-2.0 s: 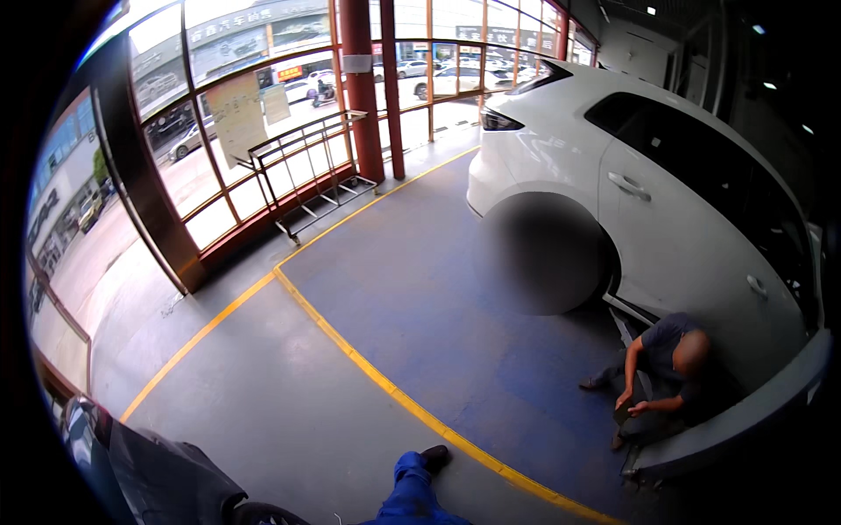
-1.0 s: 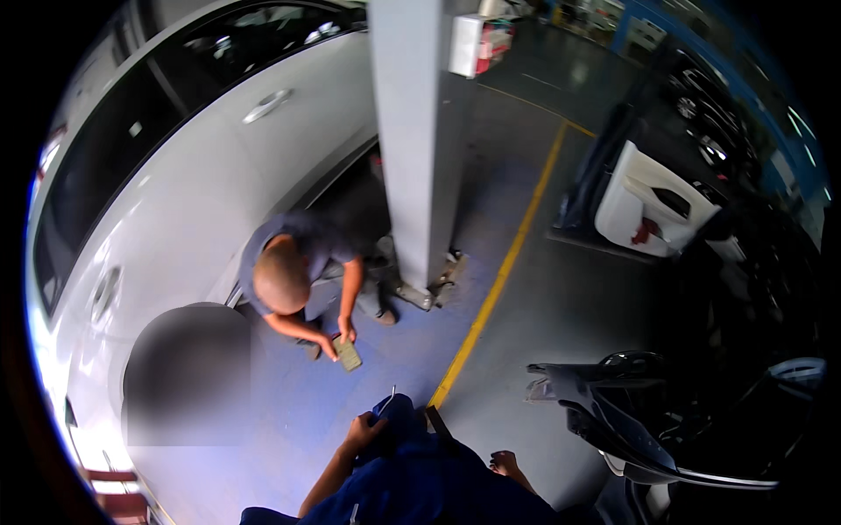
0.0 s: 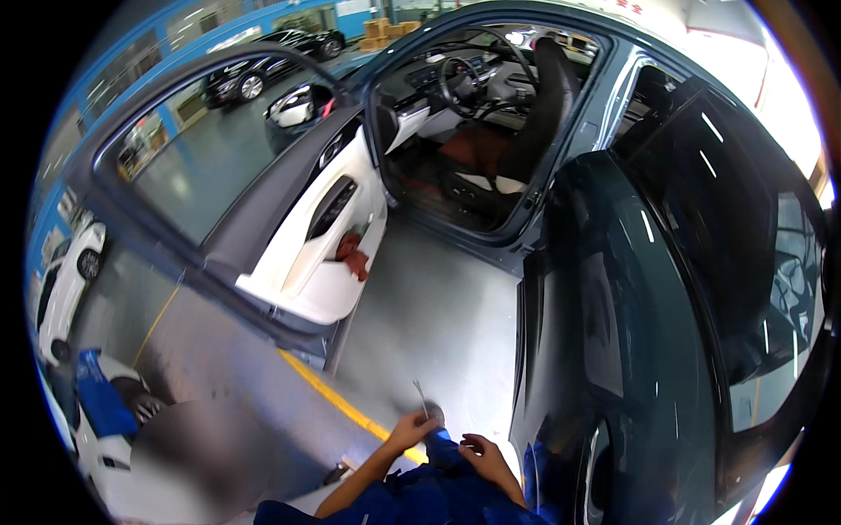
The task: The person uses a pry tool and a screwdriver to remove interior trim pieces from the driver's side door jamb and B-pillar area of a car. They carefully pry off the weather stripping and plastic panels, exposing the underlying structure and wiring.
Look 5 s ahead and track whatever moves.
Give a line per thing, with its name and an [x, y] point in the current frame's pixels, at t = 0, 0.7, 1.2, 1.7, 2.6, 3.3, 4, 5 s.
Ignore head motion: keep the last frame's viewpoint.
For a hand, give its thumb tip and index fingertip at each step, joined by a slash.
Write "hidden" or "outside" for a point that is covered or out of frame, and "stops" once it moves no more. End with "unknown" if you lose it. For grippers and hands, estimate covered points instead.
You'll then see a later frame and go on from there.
blue-handled metal pry tool: [424, 406] [445, 264] [491, 217] [508, 196] [516, 162] [521, 168] [519, 171] [525, 169]
black plastic pillar trim panel with white padding: hidden hidden [539, 155] [539, 155] [554, 144] [552, 151] [550, 163] [552, 168]
left hand: [436, 419]/[436, 420] [448, 262]/[451, 269] [483, 198]/[486, 201] [536, 157]/[541, 153] [561, 151]/[575, 149] [556, 160]/[570, 159] [550, 173]/[562, 171] [542, 176]/[554, 178]
right hand: [459, 448]/[464, 436] [444, 272]/[449, 275] [484, 219]/[485, 225] [498, 193]/[500, 201] [509, 156]/[514, 167] [513, 165]/[516, 171] [511, 167]/[512, 173] [519, 166]/[519, 171]

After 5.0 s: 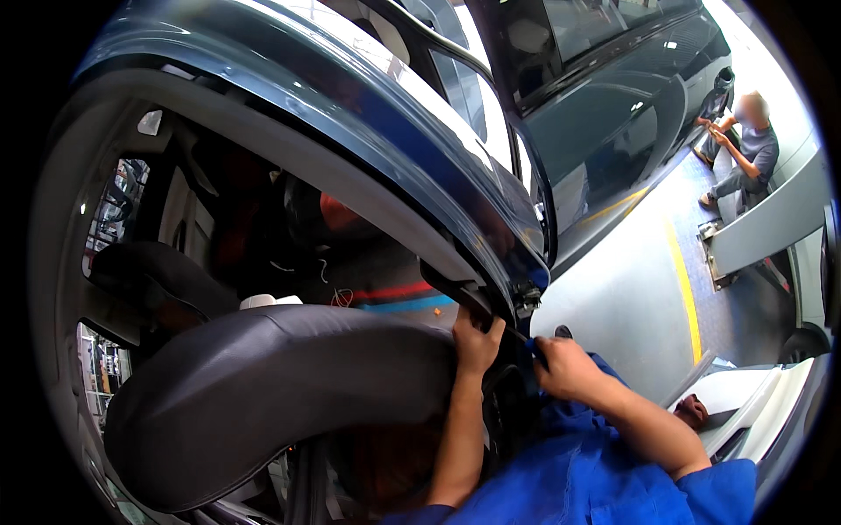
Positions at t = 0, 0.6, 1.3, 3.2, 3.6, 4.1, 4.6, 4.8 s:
blue-handled metal pry tool: [531, 345] [505, 345] [543, 354] [530, 344] [524, 348] stops
black plastic pillar trim panel with white padding: [478, 304] [477, 304] [481, 313] [489, 318] [487, 318] [483, 324] [482, 307] [483, 307]
left hand: [500, 316]/[485, 295] [485, 305]/[467, 284] [487, 301]/[473, 284] [476, 293]/[468, 278] [477, 289]/[465, 273] [473, 292]/[462, 277] [490, 295]/[464, 282] [497, 320]/[481, 320]
right hand: [541, 359]/[542, 353] [502, 369]/[518, 341] [549, 365]/[549, 354] [536, 358]/[535, 342] [527, 360]/[528, 345] [516, 358]/[518, 350] stops

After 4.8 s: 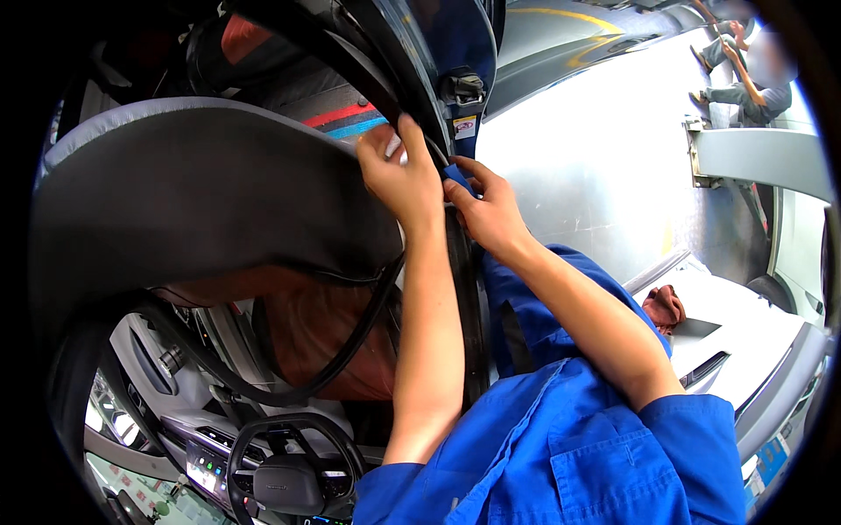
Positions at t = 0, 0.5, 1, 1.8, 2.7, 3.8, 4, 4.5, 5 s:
blue-handled metal pry tool: [449, 172] hidden hidden [467, 160] [480, 202] [602, 254] [577, 241] [443, 157] [393, 136]
black plastic pillar trim panel with white padding: [381, 94] [387, 109] [379, 118] [370, 126] [430, 149] [415, 136] [412, 133] [342, 120] [341, 113]
left hand: [409, 118]/[387, 123] [464, 141]/[415, 125] [451, 137]/[406, 110] [445, 139]/[403, 113] [444, 168]/[435, 162] [501, 204]/[483, 178] [387, 124]/[329, 105] [334, 104]/[300, 79] [334, 104]/[299, 79]
right hand: [449, 185]/[453, 166] [454, 190]/[448, 174] [443, 183]/[439, 170] [468, 172]/[457, 147] [500, 233]/[487, 200] [593, 273]/[597, 268] [554, 264]/[549, 258] [413, 151]/[416, 148] [390, 139]/[391, 125]

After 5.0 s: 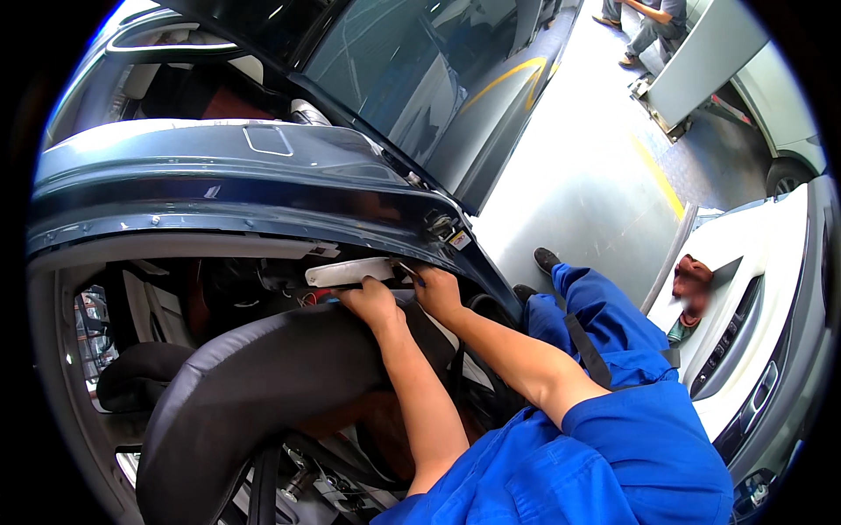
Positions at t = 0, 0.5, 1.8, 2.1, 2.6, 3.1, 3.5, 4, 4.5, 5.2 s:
blue-handled metal pry tool: [417, 277] [412, 273] [418, 275] [421, 277] [424, 274] [485, 277] [530, 280] [672, 229] [698, 168] [642, 10]
black plastic pillar trim panel with white padding: [376, 280] [376, 282] [377, 283] [377, 284] [381, 273] [382, 260] [380, 267] [331, 312] hidden hidden
left hand: [369, 276]/[335, 265] [370, 276]/[332, 268] [371, 277]/[338, 273] [372, 278]/[339, 274] [375, 275]/[345, 279] [381, 266]/[355, 263] [393, 266]/[368, 262] [374, 290]/[358, 301] [621, 128]/[615, 130] outside
right hand: [416, 280]/[411, 270] [411, 276]/[401, 258] [411, 270]/[406, 260] [414, 276]/[401, 261] [427, 281]/[404, 255] [427, 287]/[420, 263] [543, 282]/[539, 280] [671, 236]/[672, 242] [697, 171]/[699, 179] [644, 11]/[648, 17]

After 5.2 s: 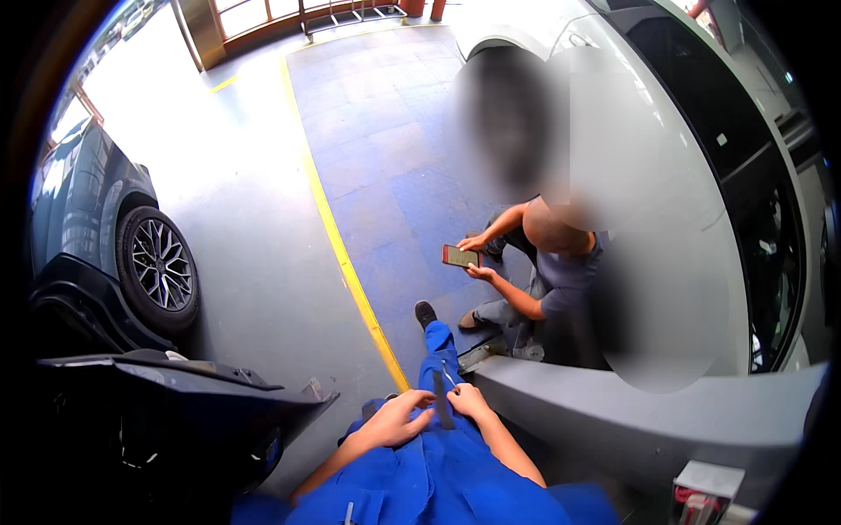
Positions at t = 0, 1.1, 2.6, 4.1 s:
blue-handled metal pry tool: [452, 383] [299, 158] [126, 470] [132, 505]
left hand: [431, 412]/[430, 396] outside/[268, 20] unknown
right hand: [450, 393]/[455, 395] [303, 150]/[304, 154] [129, 475]/[132, 483] [131, 505]/[135, 507]

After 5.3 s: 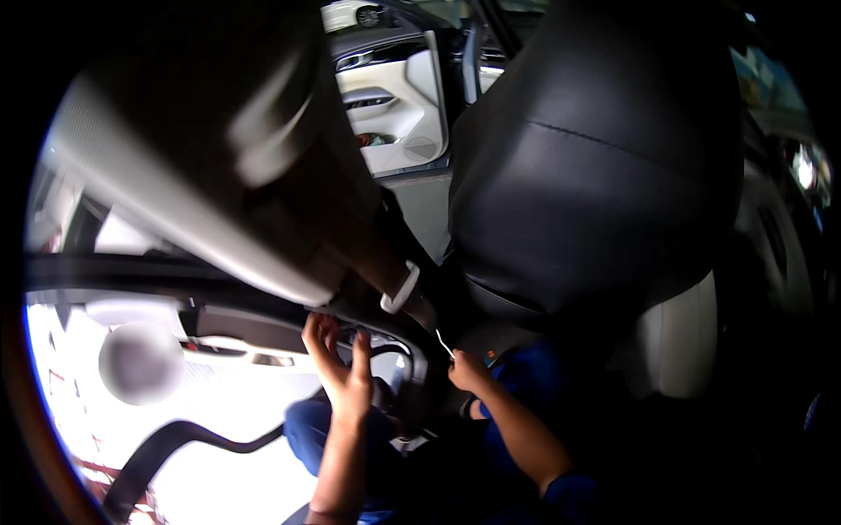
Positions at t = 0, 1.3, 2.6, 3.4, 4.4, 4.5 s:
blue-handled metal pry tool: [449, 352] [476, 383] [469, 394] [466, 393] hidden hidden
black plastic pillar trim panel with white padding: [388, 322] [463, 303] [475, 291] [468, 289] stops
left hand: [362, 333]/[320, 310] [494, 374]/[446, 339] [498, 378]/[456, 347] stops
right hand: [451, 364]/[454, 360] [473, 398]/[479, 391] [465, 400]/[475, 396] [461, 397]/[467, 393] [516, 332]/[511, 322] [525, 335]/[518, 317]

